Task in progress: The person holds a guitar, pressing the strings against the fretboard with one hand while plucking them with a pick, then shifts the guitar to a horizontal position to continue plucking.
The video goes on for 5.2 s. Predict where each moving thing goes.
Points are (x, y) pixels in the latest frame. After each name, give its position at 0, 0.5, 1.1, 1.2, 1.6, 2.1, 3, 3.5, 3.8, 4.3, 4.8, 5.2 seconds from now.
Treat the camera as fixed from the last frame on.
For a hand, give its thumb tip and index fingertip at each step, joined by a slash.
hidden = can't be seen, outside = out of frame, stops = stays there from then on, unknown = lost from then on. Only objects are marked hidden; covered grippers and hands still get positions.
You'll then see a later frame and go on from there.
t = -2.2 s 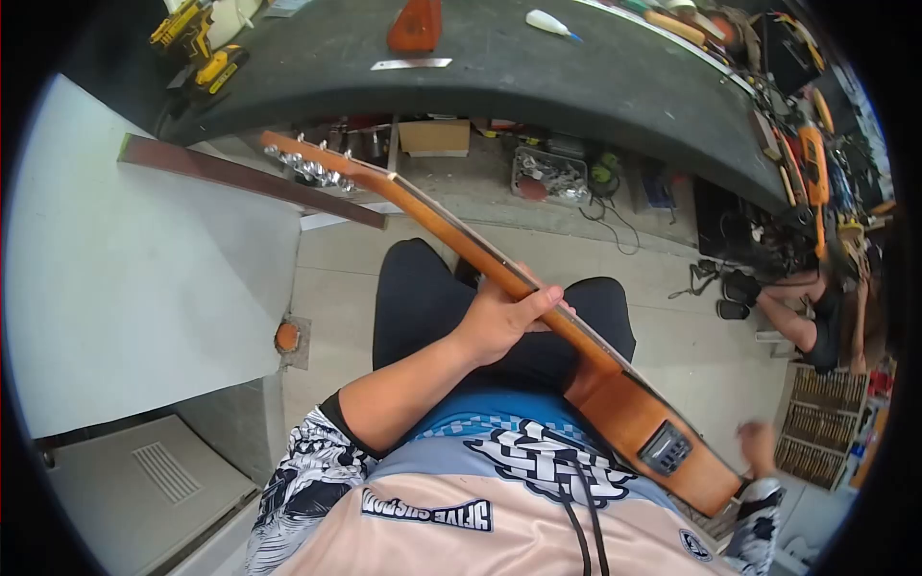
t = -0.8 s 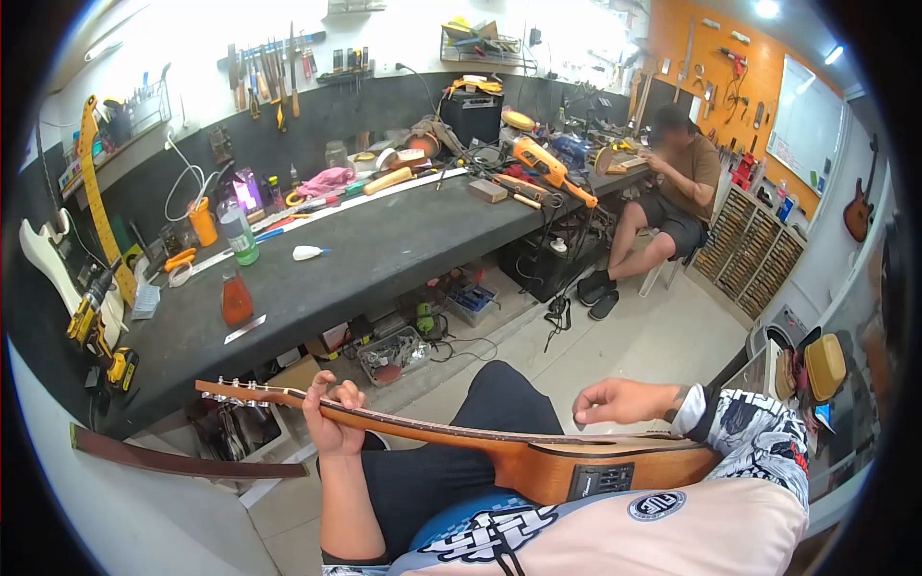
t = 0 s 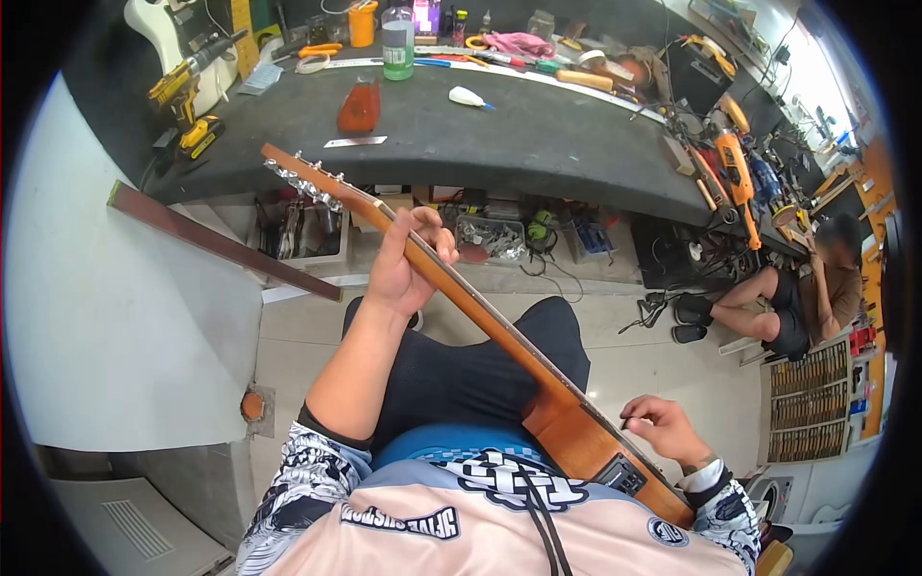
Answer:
wooden acoustic guitar: (545, 377) (544, 348) (549, 368) (549, 370) (554, 364) (568, 390) (565, 367) (516, 352) (517, 359) (562, 400) (572, 407) (564, 393)
left hand: (389, 207)/(432, 229) (375, 206)/(415, 234) (387, 213)/(412, 233) (385, 217)/(409, 235) (387, 212)/(419, 235) (409, 224)/(435, 252) (414, 218)/(432, 241) (381, 219)/(396, 243) (371, 221)/(387, 247) (404, 226)/(427, 261) (416, 230)/(437, 266) (405, 226)/(423, 254)
right hand: (632, 426)/(631, 427) (628, 401)/(629, 405) (622, 407)/(623, 413) (616, 411)/(618, 416) (618, 415)/(620, 419) (623, 423)/(621, 428) (618, 413)/(613, 419) (616, 402)/(616, 404) (614, 406)/(612, 409) (621, 425)/(621, 428) (628, 431)/(627, 432) (622, 419)/(621, 424)

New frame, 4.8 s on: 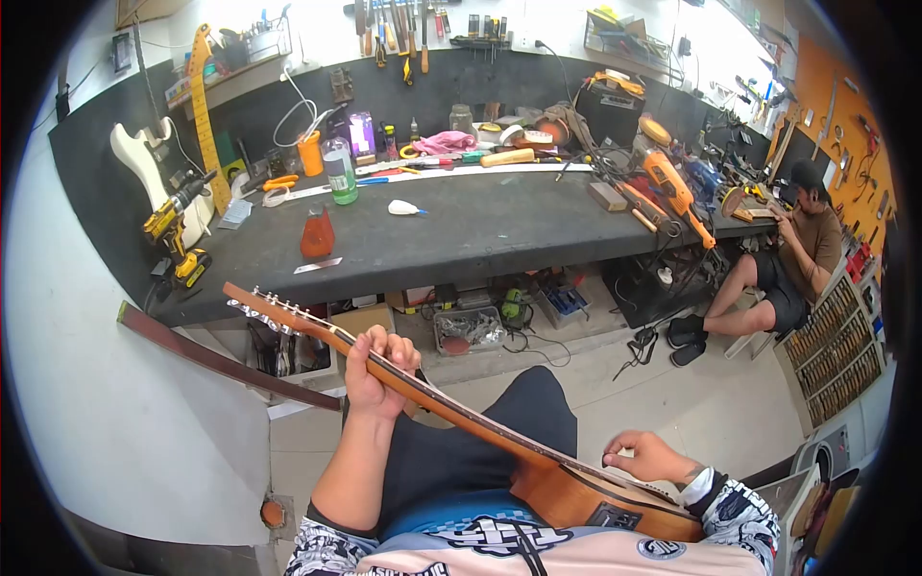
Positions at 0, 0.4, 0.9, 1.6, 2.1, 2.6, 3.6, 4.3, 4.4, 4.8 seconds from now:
wooden acoustic guitar: (516, 448) (507, 438) (480, 420) (435, 402) (423, 400) (429, 399) (449, 400) (446, 401) (444, 401) (462, 407)
small dark guitar pick: (605, 464) (599, 455) (590, 446) hidden hidden hidden (581, 435) (585, 442) stops
left hand: (353, 332)/(377, 356) (348, 331)/(369, 349) (323, 342)/(363, 323) (300, 349)/(345, 338) (314, 330)/(353, 329) (326, 323)/(343, 340) (325, 322)/(345, 338) (339, 333)/(353, 345) (338, 333)/(352, 345) (339, 341)/(354, 347)
right hand: (608, 462)/(610, 463) (600, 453)/(603, 458) (589, 439)/(592, 446) (582, 434)/(585, 441) (591, 441)/(595, 443) (585, 435)/(584, 442) (583, 429)/(580, 434) (588, 434)/(587, 442) (585, 432)/(585, 440) (591, 437)/(591, 443)

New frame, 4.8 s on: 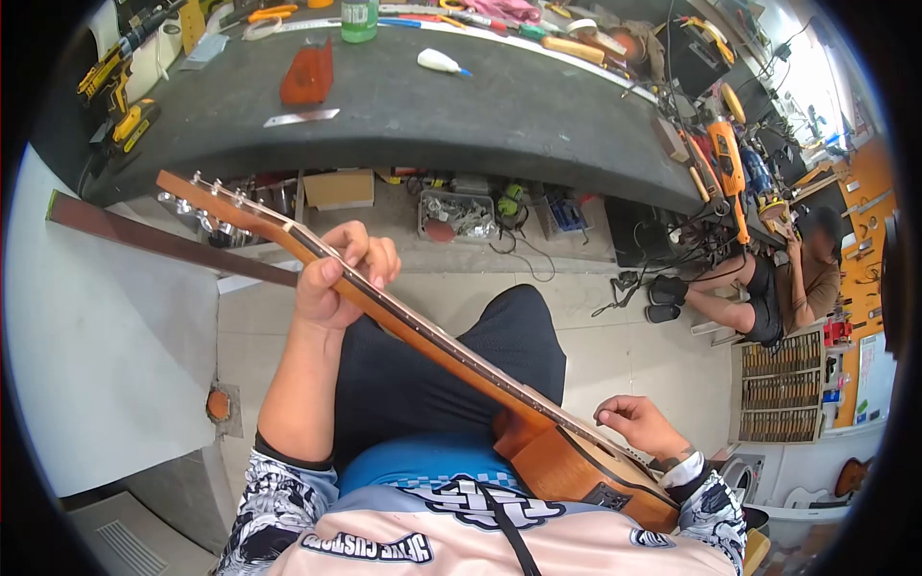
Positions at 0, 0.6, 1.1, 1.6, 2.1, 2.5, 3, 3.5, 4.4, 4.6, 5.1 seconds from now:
wooden acoustic guitar: (513, 400) (547, 419) (537, 421) (500, 397) (466, 380) (492, 393) (535, 413) (532, 397) (526, 398) stops
small dark guitar pick: (598, 422) (611, 431) (621, 436) hidden hidden hidden hidden hidden hidden hidden (622, 421)
left hand: (325, 264)/(345, 266) (353, 274)/(369, 273) (336, 247)/(370, 266) (315, 232)/(343, 264) (298, 230)/(326, 261) (302, 228)/(332, 260) (321, 264)/(367, 260) (327, 252)/(368, 258) (295, 230)/(359, 246) (296, 227)/(360, 249) (304, 228)/(362, 233)
right hand: (604, 417)/(600, 421) (613, 424)/(605, 425) (618, 430)/(614, 438) (605, 421)/(602, 424) (598, 414)/(601, 419) (598, 412)/(597, 417) (599, 422)/(598, 427) (606, 420)/(605, 417) (601, 418)/(598, 423) (602, 415)/(595, 420) (617, 418)/(613, 425)

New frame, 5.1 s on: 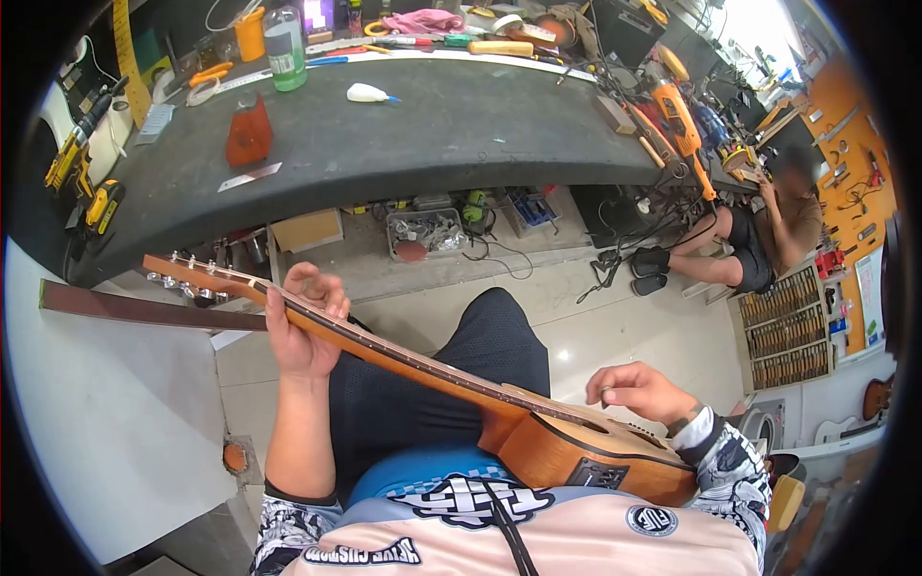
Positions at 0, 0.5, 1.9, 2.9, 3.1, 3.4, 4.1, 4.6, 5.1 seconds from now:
wooden acoustic guitar: (487, 399) (465, 403) (525, 410) (513, 404) (507, 406) (498, 400) (504, 400) (514, 407) (528, 414)
left hand: (264, 283)/(314, 277) (255, 289)/(301, 292) (289, 298)/(339, 323) (297, 271)/(326, 292) (291, 276)/(314, 306) (284, 276)/(305, 303) (288, 275)/(309, 303) (300, 278)/(328, 307) (320, 309)/(347, 321)
right hand: (598, 403)/(597, 410) (580, 398)/(575, 401) (595, 399)/(593, 407) (615, 401)/(602, 403) (589, 401)/(592, 407) (596, 399)/(593, 409) (591, 405)/(594, 405) (611, 413)/(603, 413) (612, 408)/(601, 409)

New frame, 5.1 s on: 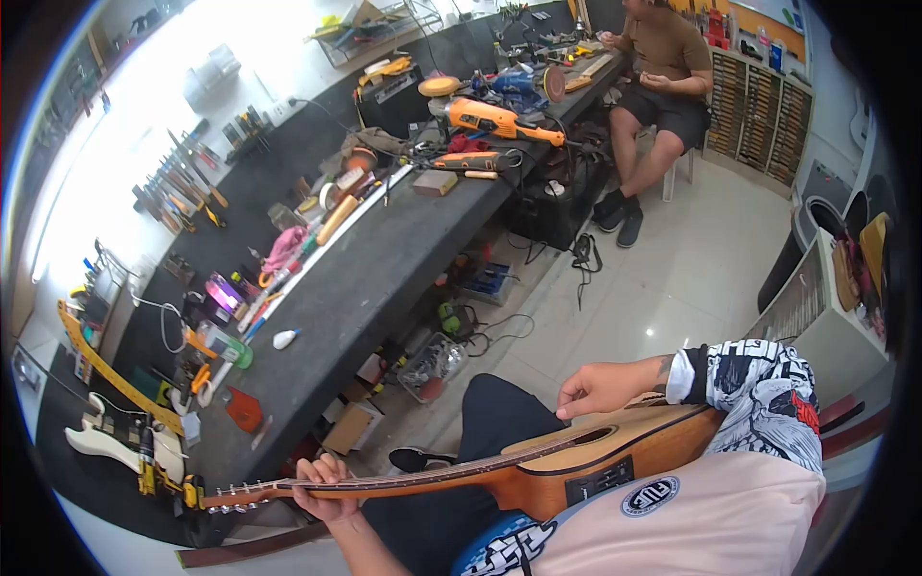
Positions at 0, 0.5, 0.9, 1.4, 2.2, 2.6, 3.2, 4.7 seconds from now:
wooden acoustic guitar: (487, 471) (484, 473) (472, 470) (441, 473) (431, 484) (443, 489) (464, 484) (460, 478)
small dark guitar pick: (564, 429) (576, 423) (562, 429) (538, 426) (523, 432) (548, 434) (573, 436) hidden
left hand: (290, 483)/(316, 482) (290, 485)/(318, 484) (289, 475)/(317, 478) (293, 477)/(307, 472) (295, 485)/(315, 492) (293, 485)/(314, 493) (292, 489)/(302, 466) (284, 476)/(306, 464)
right hand: (562, 418)/(568, 419) (570, 423)/(573, 426) (554, 422)/(561, 426) (529, 425)/(544, 430) (512, 426)/(517, 430) (539, 431)/(546, 430) (563, 430)/(568, 430) (572, 430)/(580, 425)

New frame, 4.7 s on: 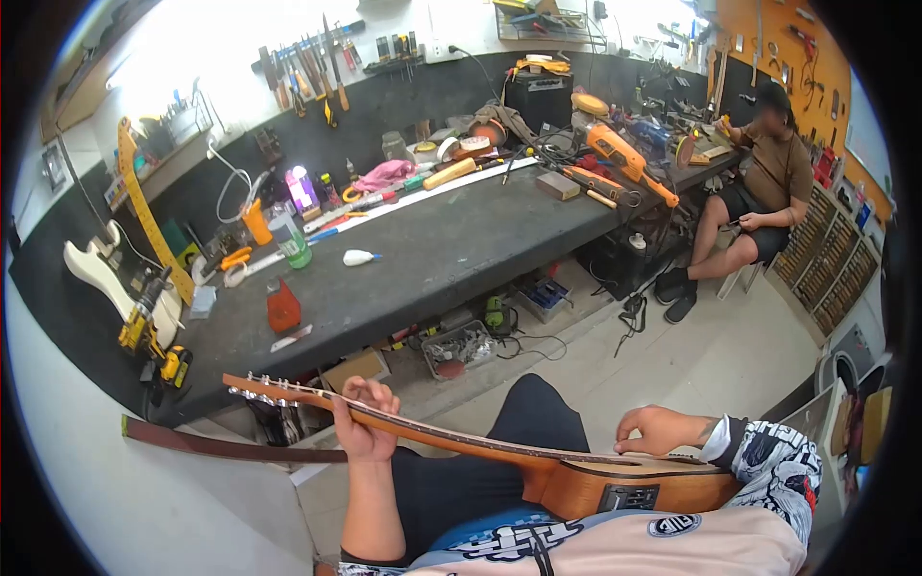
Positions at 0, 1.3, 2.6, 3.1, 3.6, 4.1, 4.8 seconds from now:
wooden acoustic guitar: (521, 456) (475, 448) (550, 461) (539, 447) (516, 443) (510, 448) (522, 450)
small dark guitar pick: hidden hidden hidden (626, 447) (608, 431) (599, 438) (600, 427)
left hand: (328, 393)/(361, 389) (313, 393)/(339, 408) (363, 389)/(378, 396) (351, 378)/(368, 385) (341, 385)/(357, 383) (331, 384)/(352, 401) (335, 387)/(355, 404)
right hand: (617, 448)/(621, 448) (603, 434)/(608, 439) (637, 459)/(639, 458) (627, 439)/(628, 445) (602, 425)/(602, 436) (598, 432)/(604, 438) (601, 420)/(602, 425)

